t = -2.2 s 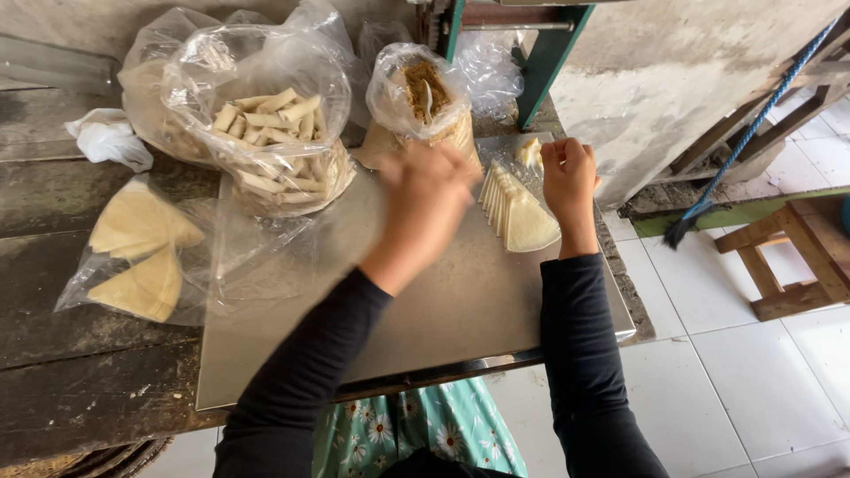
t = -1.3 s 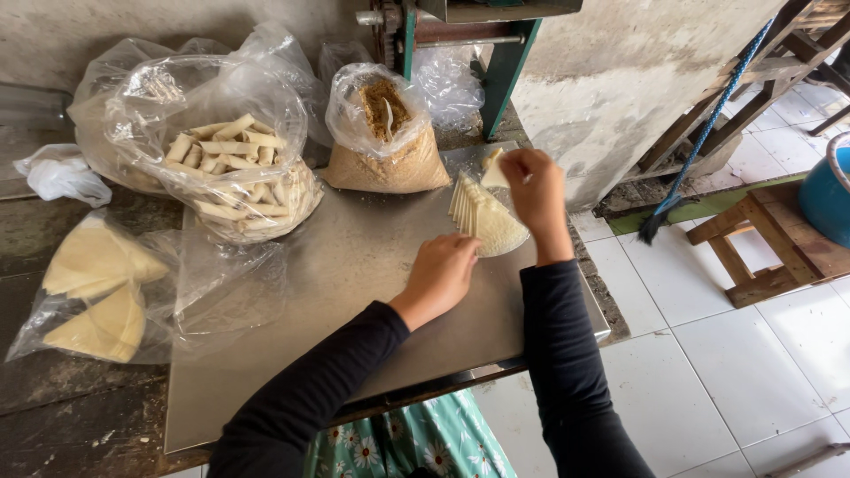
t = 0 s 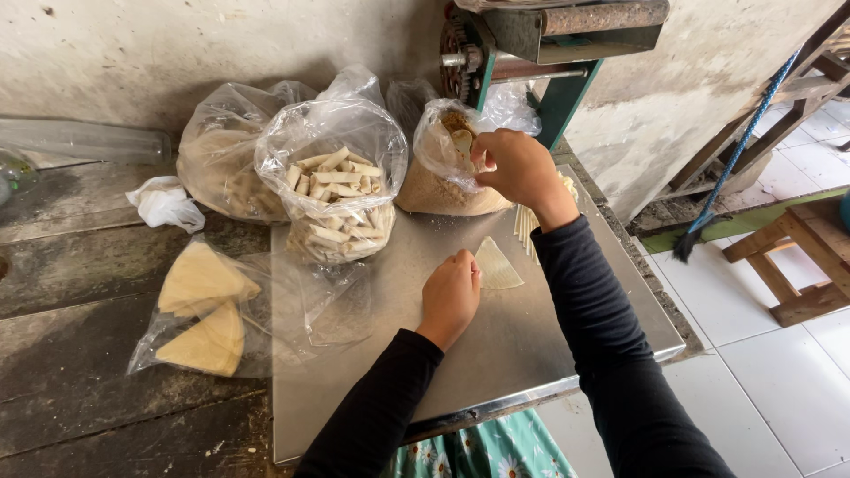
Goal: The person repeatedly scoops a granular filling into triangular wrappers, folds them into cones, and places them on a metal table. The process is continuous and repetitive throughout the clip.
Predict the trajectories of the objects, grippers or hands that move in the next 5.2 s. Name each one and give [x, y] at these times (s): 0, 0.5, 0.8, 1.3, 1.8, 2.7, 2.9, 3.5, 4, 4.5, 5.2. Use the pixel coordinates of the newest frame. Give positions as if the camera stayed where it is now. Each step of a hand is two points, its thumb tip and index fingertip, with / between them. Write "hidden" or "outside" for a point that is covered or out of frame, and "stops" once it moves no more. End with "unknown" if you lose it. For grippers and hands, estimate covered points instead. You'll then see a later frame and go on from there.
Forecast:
small wooden spoon: [464, 142] [460, 127] [457, 121] [473, 137] [504, 127] [502, 284] [507, 292] [521, 142] [460, 151] stops
left hand: [479, 272]/[471, 270] [478, 275]/[472, 273] [477, 278]/[471, 271] [476, 279]/[472, 273] [473, 283]/[469, 273] [472, 283]/[467, 270] [473, 284]/[468, 271] [476, 281]/[474, 273] [487, 282]/[481, 280] [491, 292]/[485, 288] [487, 282]/[478, 284]
right hand: [477, 177]/[477, 159] [464, 110]/[475, 106] [467, 99]/[468, 101] [500, 109]/[491, 116] [551, 114]/[538, 116] [528, 292]/[520, 288] [537, 311]/[527, 303] [549, 175]/[543, 162] [515, 277]/[525, 268] [509, 287]/[513, 279] [494, 281]/[492, 279]

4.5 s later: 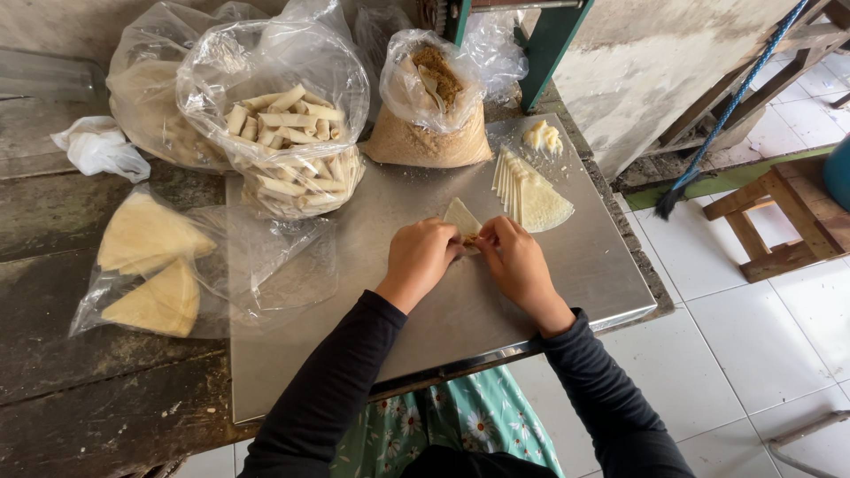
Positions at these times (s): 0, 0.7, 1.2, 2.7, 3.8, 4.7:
triangular pastry wrapper: [464, 226] [457, 217] [459, 216] [457, 217] [458, 207] hidden
left hand: [461, 247]/[454, 242] [457, 237]/[447, 238] [455, 239]/[448, 236] [449, 218]/[446, 219] [449, 206]/[443, 198] [522, 224]/[524, 220]
right hand: [479, 242]/[485, 234] [465, 235]/[463, 233] [471, 234]/[472, 230] [468, 223]/[469, 215] [485, 158]/[488, 160] [542, 160]/[544, 159]

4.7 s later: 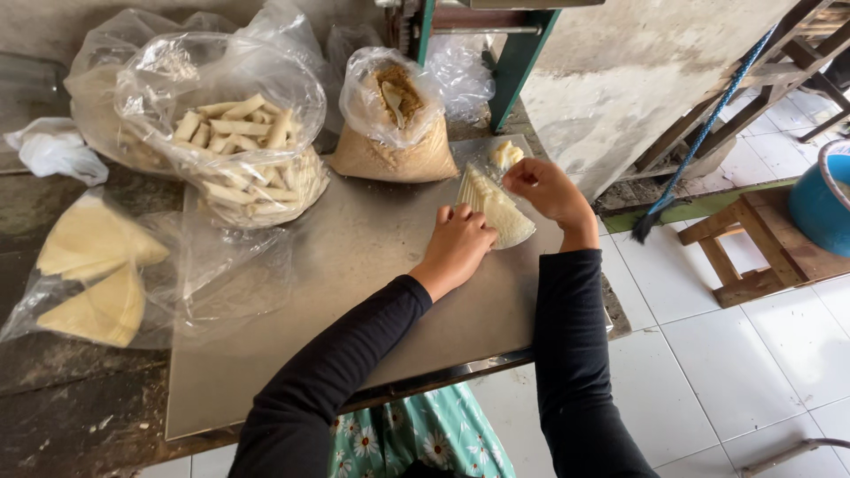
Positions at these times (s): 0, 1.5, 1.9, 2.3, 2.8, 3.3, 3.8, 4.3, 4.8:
small wooden spoon: [393, 102] [393, 102] [384, 91] [386, 94] [383, 81] [382, 84] [401, 88] [429, 83] [426, 93]
triangular pastry wrapper: [509, 222] [428, 245] stops
left hand: [483, 245]/[486, 241] [415, 247]/[404, 229] [411, 246]/[403, 227] [411, 246]/[403, 227] [410, 246]/[403, 227] [410, 246]/[403, 227] [412, 242]/[403, 229] [412, 251]/[405, 230] [414, 251]/[405, 231]
right hand: [506, 184]/[509, 182] [422, 128]/[422, 121] [396, 133]/[388, 123] [403, 141]/[391, 129] [384, 79]/[395, 74] [381, 78]/[378, 67] [413, 62]/[408, 66] [467, 65]/[452, 68] [448, 65]/[439, 73]

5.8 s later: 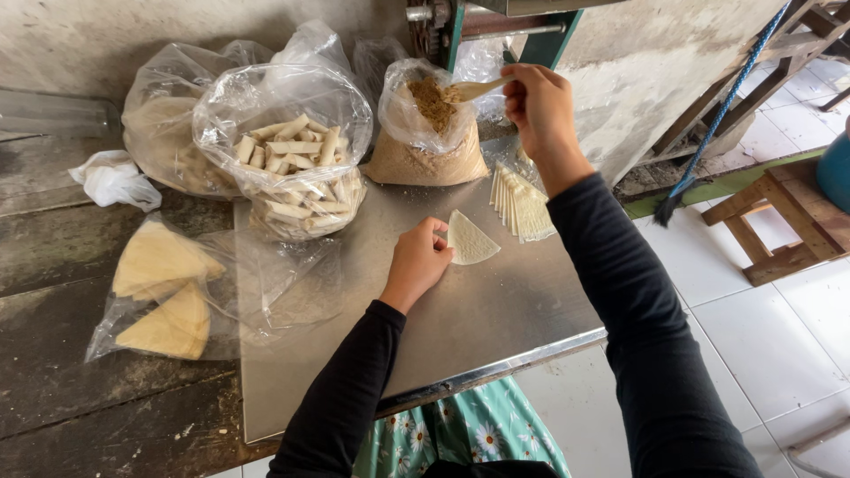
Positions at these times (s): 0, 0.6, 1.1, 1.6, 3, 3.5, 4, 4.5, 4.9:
small wooden spoon: [478, 89] [484, 229] [481, 253] [508, 235] [436, 109] stops
left hand: [452, 250]/[444, 229] [447, 252]/[443, 229] [447, 251]/[440, 228] [447, 241]/[443, 228] [457, 246]/[451, 244] [458, 249]/[453, 245] [458, 248]/[453, 243] [460, 250]/[456, 248] [458, 235]/[454, 237]
right hand: [519, 70]/[505, 74] [515, 218]/[502, 220] [513, 273]/[495, 262] [535, 244]/[527, 241] [493, 247]/[500, 243] [476, 249]/[474, 241] [472, 252]/[464, 244] [470, 264]/[466, 249] [470, 241]/[470, 237]

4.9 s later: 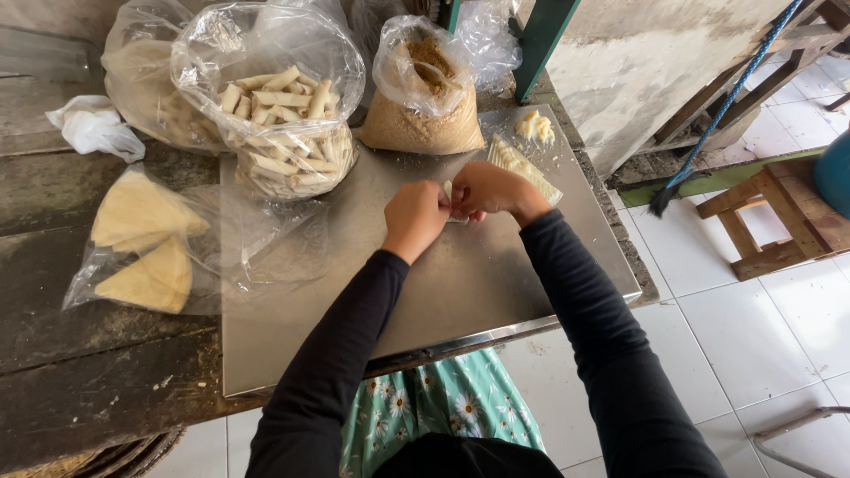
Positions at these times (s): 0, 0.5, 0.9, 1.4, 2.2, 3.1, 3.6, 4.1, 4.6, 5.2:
triangular pastry wrapper: [453, 207] [450, 205] [451, 204] [449, 202] [450, 200] [452, 202] [447, 184] [319, 52] hidden hidden
left hand: [448, 207]/[445, 208] [448, 219]/[438, 219] [450, 212]/[439, 211] [449, 208]/[442, 210] [448, 202]/[443, 206] [440, 200]/[434, 193] [445, 178]/[433, 173] [322, 66]/[295, 74] [461, 162]/[457, 156] [514, 183]/[515, 180]
right hand: [460, 214]/[461, 210] [461, 219]/[464, 211] [455, 215]/[467, 214] [461, 209]/[462, 205] [458, 203]/[460, 198] [457, 196]/[465, 192] [472, 139]/[474, 148] [552, 103]/[545, 120] [531, 135]/[535, 142] [525, 184]/[529, 172]

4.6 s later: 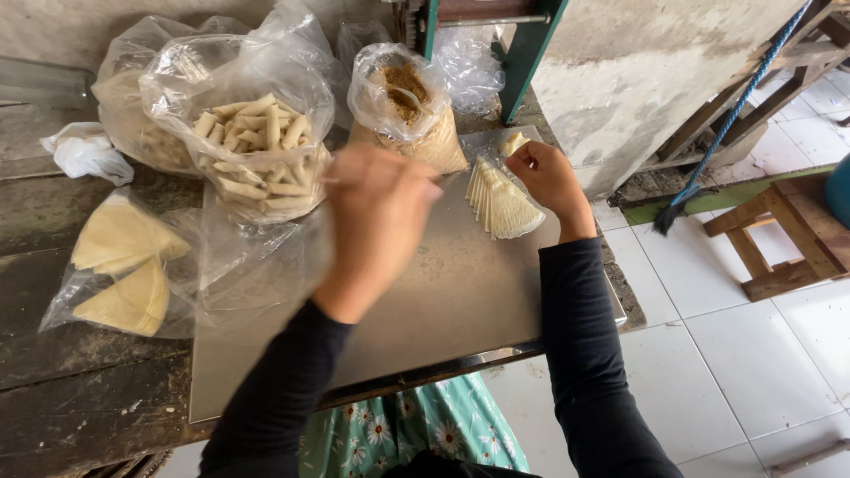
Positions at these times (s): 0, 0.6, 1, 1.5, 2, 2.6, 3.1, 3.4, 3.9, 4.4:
small wooden spoon: [406, 96] [406, 96] [406, 96] [406, 96] [408, 91] [428, 87] [467, 160] [452, 219] [451, 236] [393, 96]
triangular pastry wrapper: [515, 214] [507, 200] [512, 154] [438, 227] stops
left hand: [425, 188]/[420, 183] [494, 205]/[495, 202] [452, 194]/[447, 182] [412, 226]/[399, 215] [418, 231]/[409, 227] [409, 224]/[406, 225] [411, 236]/[409, 226] [412, 236]/[408, 225] [414, 233]/[410, 222] [416, 236]/[417, 229]
right hand: [510, 157]/[515, 163] [505, 206]/[510, 193] [507, 154]/[513, 154] [444, 177]/[447, 163] [408, 89]/[411, 80] [462, 62]/[446, 71] [508, 145]/[491, 149] [475, 208]/[462, 209] [476, 250]/[465, 242] [417, 112]/[426, 81]

